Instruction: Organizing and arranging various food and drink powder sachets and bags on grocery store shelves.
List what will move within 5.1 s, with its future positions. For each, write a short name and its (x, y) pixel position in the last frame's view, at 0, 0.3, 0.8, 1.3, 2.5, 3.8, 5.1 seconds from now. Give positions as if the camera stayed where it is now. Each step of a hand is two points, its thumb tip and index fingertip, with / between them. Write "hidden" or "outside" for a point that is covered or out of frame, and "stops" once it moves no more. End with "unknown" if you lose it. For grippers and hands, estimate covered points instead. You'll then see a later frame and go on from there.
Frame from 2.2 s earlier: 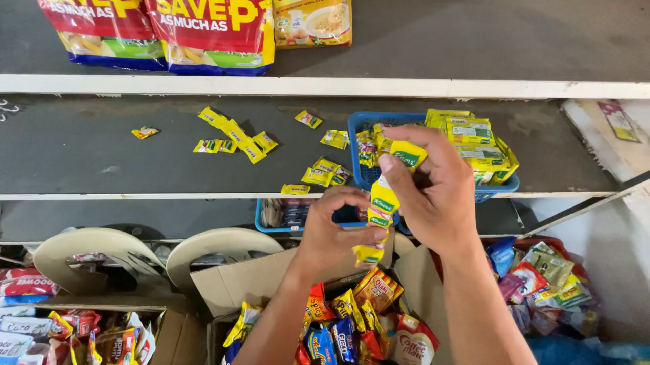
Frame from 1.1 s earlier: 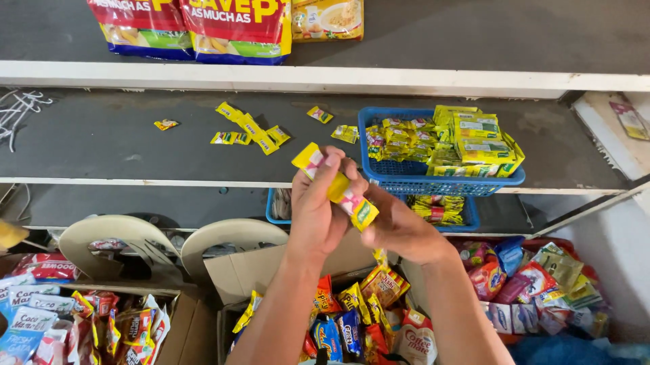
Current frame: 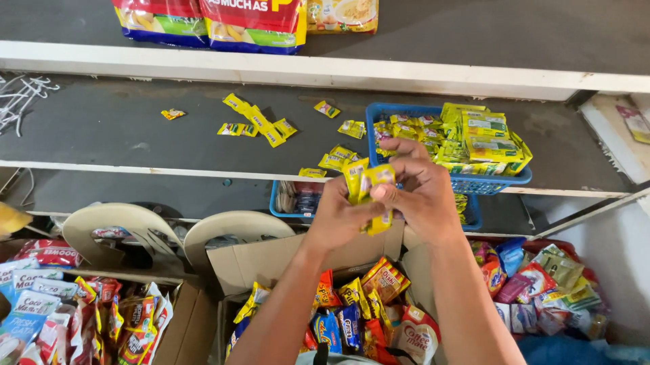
long yellow Knorr cube strip with pink print: (370, 191) (356, 198) (348, 168) (383, 196) (403, 127) (434, 145) (425, 152)
left hand: (393, 213)/(389, 199) (372, 183)/(375, 175) (361, 166)/(350, 159) (405, 214)/(403, 198) (401, 115)/(399, 100) (415, 166)/(424, 157) (410, 155)/(412, 149)
right hand: (376, 188)/(378, 176) (377, 197)/(390, 158) (374, 189)/(376, 163) (398, 195)/(409, 182) (446, 134)/(442, 113) (444, 137)/(442, 130) (443, 163)/(437, 159)

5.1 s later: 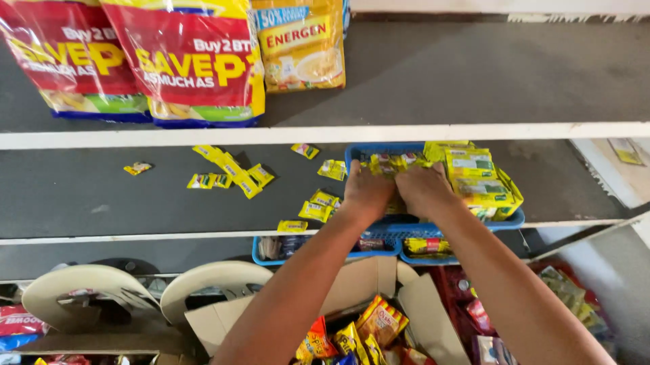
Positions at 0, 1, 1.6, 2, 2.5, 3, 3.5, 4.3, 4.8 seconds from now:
long yellow Knorr cube strip with pink print: (396, 188) (395, 197) (394, 194) (380, 197) (396, 196) stops
small yellow packet with red price mark: (332, 169) (332, 169) (332, 169) (332, 169) (332, 169) (321, 174) (278, 191) (291, 246) (363, 249)
left hand: (381, 192)/(384, 185) (376, 214)/(378, 191) (375, 192)/(380, 180) (322, 167)/(325, 164) (293, 248)/(289, 195) (208, 201)/(183, 187) (194, 188)/(182, 182) (277, 252)/(269, 239) (347, 243)/(362, 237)
right hand: (415, 199)/(409, 195) (415, 212)/(411, 211) (400, 202)/(411, 200) (385, 194)/(386, 192) (266, 215)/(231, 213) (320, 174)/(321, 162) (288, 189)/(286, 183) (309, 238)/(305, 231) (380, 241)/(370, 239)

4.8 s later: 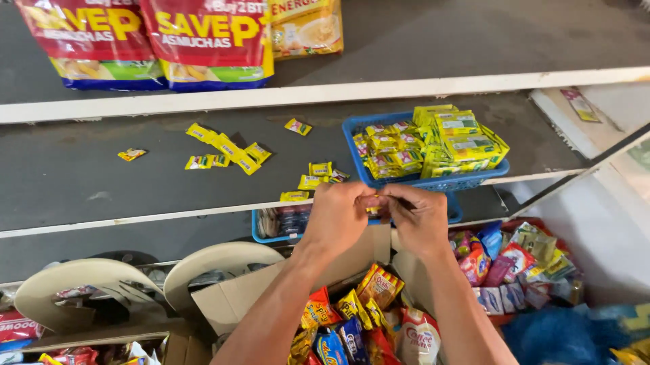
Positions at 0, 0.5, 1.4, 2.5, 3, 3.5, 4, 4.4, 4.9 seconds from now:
small yellow packet with red price mark: (373, 204) (483, 178) hidden hidden hidden hidden hidden hidden hidden
single yellow Knorr cube with pink print: (298, 127) (298, 127) (298, 127) (298, 127) (298, 127) (274, 149) (327, 164) (364, 178) (399, 135)
left hand: (358, 199)/(372, 192) (483, 178)/(477, 173) (474, 162)/(467, 149) (299, 194)/(284, 166) (242, 187)/(227, 155) (239, 190)/(241, 167) (243, 175)/(228, 152) (368, 192)/(368, 161) (395, 140)/(399, 131)
right hand: (386, 197)/(378, 195) (491, 179)/(490, 169) (503, 174)/(485, 165) (379, 176)/(307, 190) (317, 136)/(307, 118) (284, 158)/(270, 154) (325, 173)/(328, 153) (370, 187)/(368, 169) (410, 140)/(404, 132)

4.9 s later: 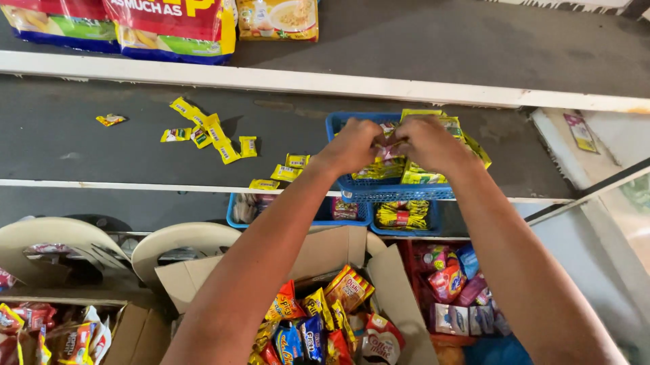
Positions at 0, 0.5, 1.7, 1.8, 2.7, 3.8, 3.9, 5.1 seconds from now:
single yellow Knorr cube: (264, 185) (264, 185) (264, 185) (264, 185) (264, 185) (264, 185) (264, 185) (286, 193)
left hand: (382, 150)/(388, 141) (363, 156)/(365, 153) (338, 159)/(345, 145) (338, 162)/(347, 148) (347, 157)/(343, 149) (268, 138)/(268, 124) (256, 147)/(254, 133) (286, 204)/(283, 205)
right hand: (398, 152)/(394, 143) (406, 163)/(393, 152) (371, 106)/(374, 106) (370, 106)/(373, 106) (369, 195)/(360, 193) (343, 164)/(340, 160) (352, 168)/(344, 159) (291, 190)/(292, 188)

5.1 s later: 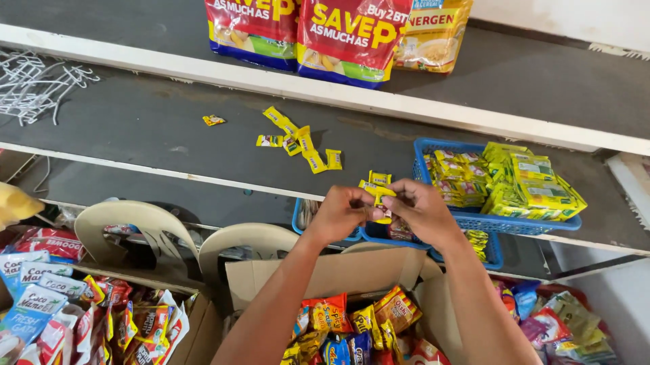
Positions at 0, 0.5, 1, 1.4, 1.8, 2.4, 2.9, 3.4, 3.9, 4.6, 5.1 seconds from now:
long yellow Knorr cube strip with brown print: (300, 136) (300, 136) (298, 132) (331, 142) (369, 172) (390, 196) (387, 199) (410, 191) (405, 228) (371, 232) (388, 220)
short strip of two yellow Knorr cubes: (278, 143) (280, 136) (285, 149) (290, 162) stops
single yellow Knorr cube: (384, 203) (348, 175) (352, 176) stops
left hand: (379, 213)/(374, 213) (278, 155)/(277, 134) (294, 167)/(289, 152) (304, 170)/(284, 131) (345, 161)/(355, 162) (389, 169)/(397, 169) (378, 168)/(392, 173) (409, 211)/(412, 193) (420, 205)/(413, 192) (368, 175)/(366, 176) (370, 181)/(384, 195)
right hand: (385, 201)/(384, 198) (351, 178)/(355, 165) (310, 167)/(306, 154) (337, 144)/(327, 131) (387, 175)/(371, 142) (399, 205)/(404, 187) (405, 225)/(402, 207) (446, 185)/(438, 177) (419, 228)/(415, 228) (402, 270)/(391, 237) (394, 245)/(404, 206)

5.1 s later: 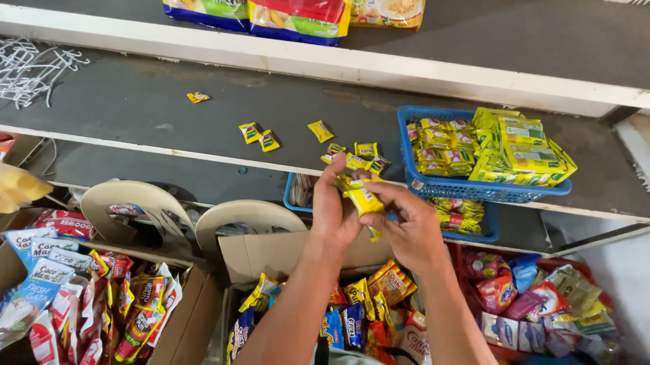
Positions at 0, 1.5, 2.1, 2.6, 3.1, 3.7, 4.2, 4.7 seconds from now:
long yellow Knorr cube strip with brown print: (361, 198) (379, 199) (401, 195) (413, 181) (372, 192) (356, 205) (353, 195) (369, 197)
left hand: (340, 157)/(355, 171) (366, 210)/(377, 195) (365, 193)/(351, 170) (396, 227)/(395, 215) (360, 191)/(361, 178) (362, 182)/(360, 159) (347, 163)/(367, 160) (367, 169)/(375, 175)
right hand: (362, 221)/(373, 181) (435, 187)/(417, 191) (418, 183)/(433, 161) (432, 171)/(435, 165) (426, 191)/(422, 174) (371, 216)/(385, 207) (375, 237)/(366, 221) (388, 223)/(390, 207)

